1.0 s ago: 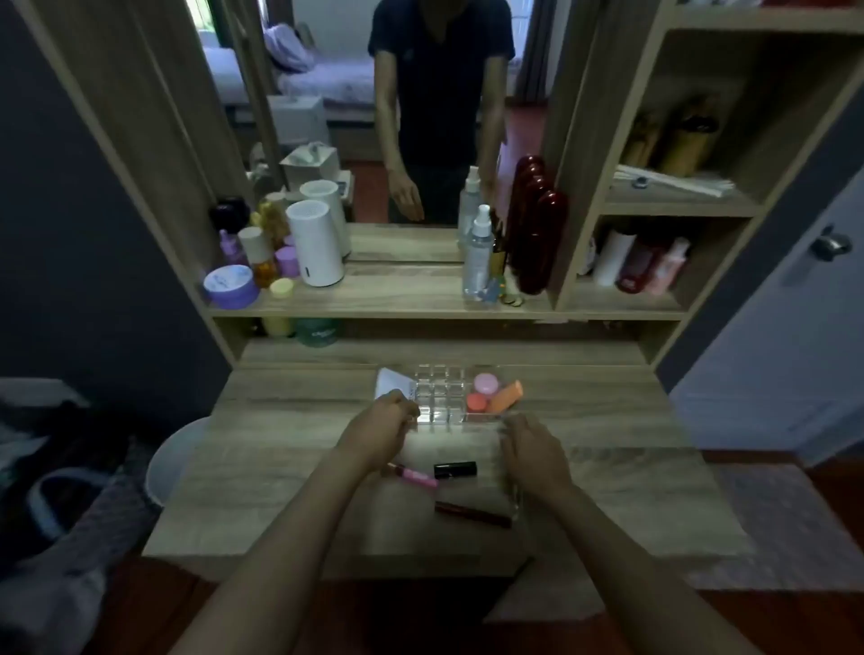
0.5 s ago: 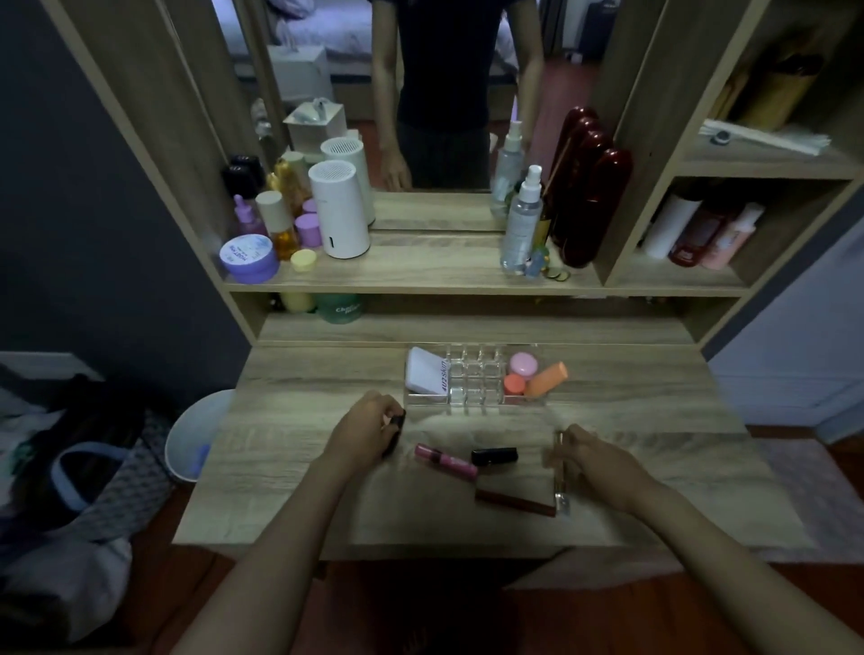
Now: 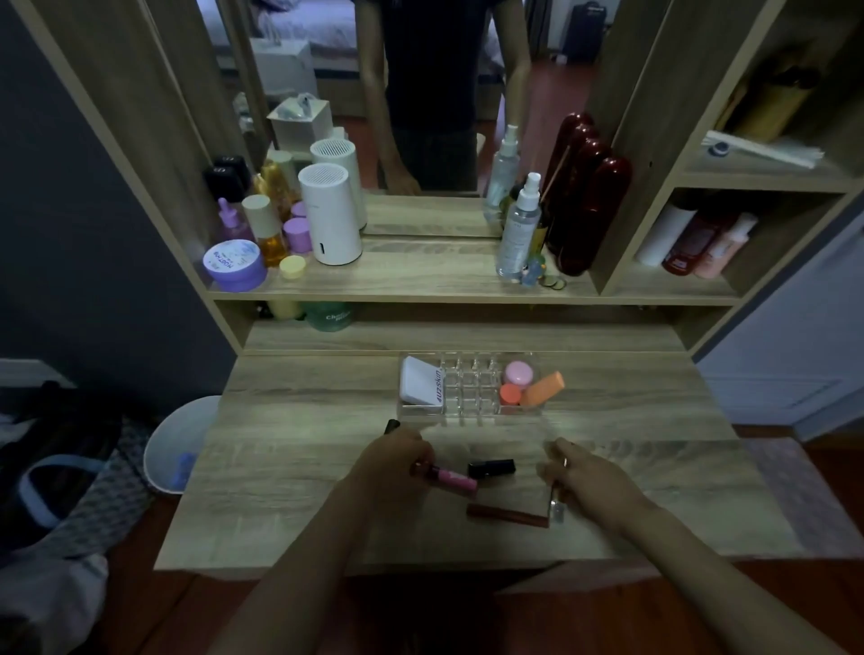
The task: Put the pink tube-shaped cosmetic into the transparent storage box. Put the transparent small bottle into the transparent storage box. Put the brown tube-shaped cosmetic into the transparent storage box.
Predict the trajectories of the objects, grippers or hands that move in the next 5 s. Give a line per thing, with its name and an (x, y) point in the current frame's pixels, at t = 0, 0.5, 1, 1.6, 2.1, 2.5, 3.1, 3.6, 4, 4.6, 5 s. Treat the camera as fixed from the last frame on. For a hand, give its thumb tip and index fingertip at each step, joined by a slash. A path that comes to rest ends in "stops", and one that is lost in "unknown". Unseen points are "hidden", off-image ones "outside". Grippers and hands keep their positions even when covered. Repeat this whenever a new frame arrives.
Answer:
pink cosmetic tube: (447, 477) (439, 367) (444, 345) (449, 359) stops
small clear bottle with silver cap: (558, 488) (521, 353) (482, 336) (473, 355) stops
slim brown cosmetic tube: (508, 516) (508, 516) (508, 516) (508, 516) (514, 472) (519, 437) (527, 381) (491, 358) (487, 361) (497, 345) (489, 355)
left hand: (423, 479)/(426, 465) (431, 365)/(433, 356) (444, 337)/(447, 321) (451, 356)/(455, 351) (427, 351)/(430, 316) (423, 352)/(425, 313) (440, 362)/(442, 331) (450, 364)/(454, 334) (437, 351)/(439, 328) (392, 426)/(380, 419) (386, 467)/(374, 439)
right hand: (547, 476)/(544, 470) (519, 359)/(520, 349) (484, 344)/(484, 334) (479, 360)/(476, 343) (468, 493)/(458, 474) (478, 495)/(467, 489) (524, 367)/(504, 356) (512, 359)/(499, 340) (504, 360)/(501, 342) (489, 354)/(493, 354) (486, 367)/(488, 366)

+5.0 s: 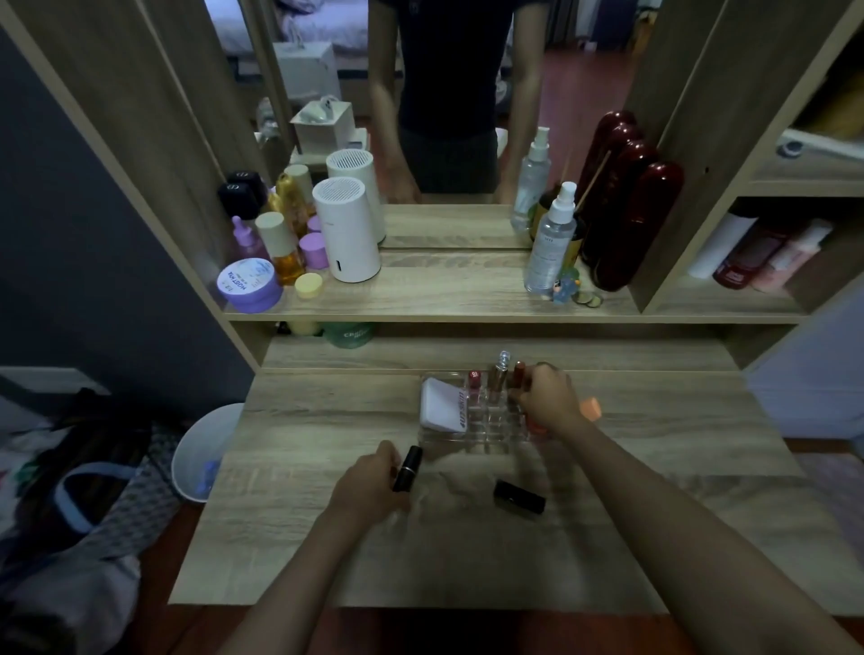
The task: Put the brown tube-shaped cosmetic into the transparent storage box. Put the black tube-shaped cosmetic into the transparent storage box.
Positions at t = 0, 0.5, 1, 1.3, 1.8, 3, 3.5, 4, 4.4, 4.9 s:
slim black cosmetic tube: (405, 473) (404, 458) (429, 443) (437, 440) (461, 396) (474, 396) stops
square black lipstick: (520, 497) (520, 497) (519, 498) (525, 487) (519, 422) (498, 393) (495, 397) stops
left hand: (406, 499)/(394, 468) (405, 462)/(403, 457) (430, 446)/(431, 448) (435, 442)/(438, 435) (463, 394)/(465, 391) (472, 402)/(470, 368) (483, 388)/(475, 369) (504, 371)/(506, 348) (501, 366)/(505, 349) (477, 368)/(487, 353)
right hand: (514, 391)/(515, 388) (520, 395)/(515, 383) (524, 510)/(528, 491) (547, 508)/(543, 495) (536, 439)/(531, 419) (506, 391)/(498, 384) (502, 392)/(497, 383) (503, 383)/(517, 361) (519, 363)/(517, 357) (513, 368)/(515, 362)

